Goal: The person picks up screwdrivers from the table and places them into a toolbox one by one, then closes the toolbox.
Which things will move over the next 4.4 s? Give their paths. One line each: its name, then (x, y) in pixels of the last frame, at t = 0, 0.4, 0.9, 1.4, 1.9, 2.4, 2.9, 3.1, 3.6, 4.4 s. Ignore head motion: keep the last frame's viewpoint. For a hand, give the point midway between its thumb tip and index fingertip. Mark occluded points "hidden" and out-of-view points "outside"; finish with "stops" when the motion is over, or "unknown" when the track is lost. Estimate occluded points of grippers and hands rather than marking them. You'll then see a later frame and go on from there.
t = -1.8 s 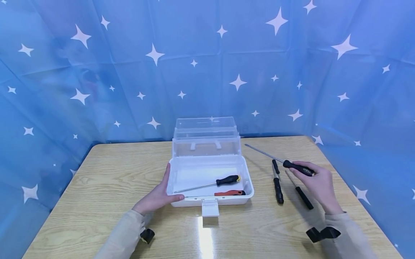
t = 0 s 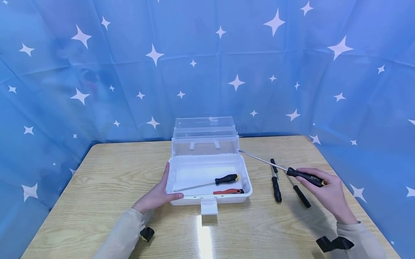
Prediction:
long screwdriver with black and yellow handle: (287, 170) (280, 174) (268, 179) (259, 180) (250, 179) (239, 177) (230, 176) (226, 176) (220, 178) (214, 180)
right hand: (304, 175) (298, 178) (285, 182) (275, 183) (267, 181) (255, 179) (246, 177) (243, 177) (236, 178) (227, 180)

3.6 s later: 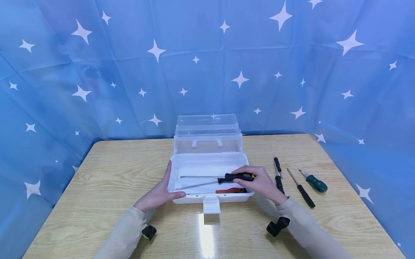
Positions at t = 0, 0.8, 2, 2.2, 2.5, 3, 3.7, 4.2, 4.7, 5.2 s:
long screwdriver with black and yellow handle: (223, 177) (217, 179) (215, 183) stops
right hand: (239, 178) (230, 179) (253, 172) (256, 172) (260, 171) (268, 170) (282, 171) (292, 170) (304, 171) (314, 175)

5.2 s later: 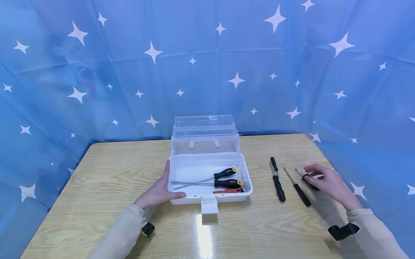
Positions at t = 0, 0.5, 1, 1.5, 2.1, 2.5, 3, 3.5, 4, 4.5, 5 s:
short green-handled screwdriver: (308, 179) (308, 179) (309, 179) (309, 179) (309, 177) (307, 175) (303, 174) (297, 172) (287, 167) (278, 160) (276, 154)
right hand: (310, 174) (315, 177) (315, 180) (314, 181) (313, 178) (312, 176) (308, 173) (301, 172) (293, 167) (285, 161) (284, 155)

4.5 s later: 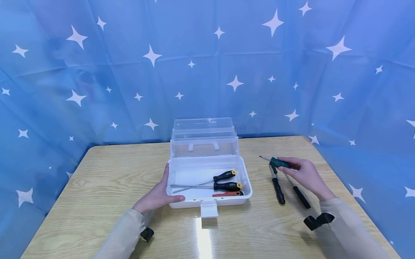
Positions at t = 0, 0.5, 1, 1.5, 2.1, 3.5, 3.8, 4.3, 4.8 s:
short green-handled screwdriver: (278, 163) (276, 156) (269, 151) (261, 147) (256, 142) (242, 136) (237, 136) (230, 134) (223, 133)
right hand: (284, 163) (283, 157) (276, 152) (269, 147) (264, 141) (249, 135) (244, 135) (237, 133) (230, 132)

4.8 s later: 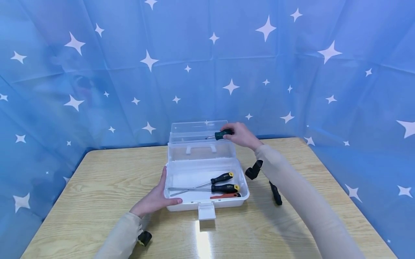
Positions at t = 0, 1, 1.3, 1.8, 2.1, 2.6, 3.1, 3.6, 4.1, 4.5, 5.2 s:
short green-handled screwdriver: (220, 135) (211, 138) stops
right hand: (227, 134) (220, 134) (227, 134) (233, 136) (237, 138) (244, 145) (254, 150) (263, 155) (271, 160) (279, 165) (287, 175)

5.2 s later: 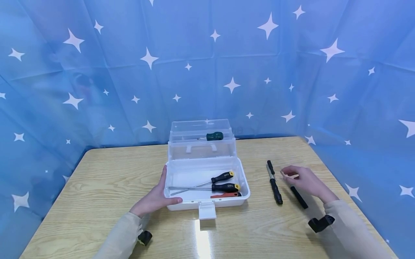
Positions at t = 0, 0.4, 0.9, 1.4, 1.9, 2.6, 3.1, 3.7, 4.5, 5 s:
slim black-handled screwdriver: (292, 188) (292, 188) (292, 188) (293, 188) (290, 186) (291, 181) (289, 178) (282, 174) (271, 168) (269, 166)
right hand: (288, 175) (291, 181) (296, 187) (298, 192) (297, 189) (299, 184) (297, 181) (290, 177) (281, 171) (278, 168)

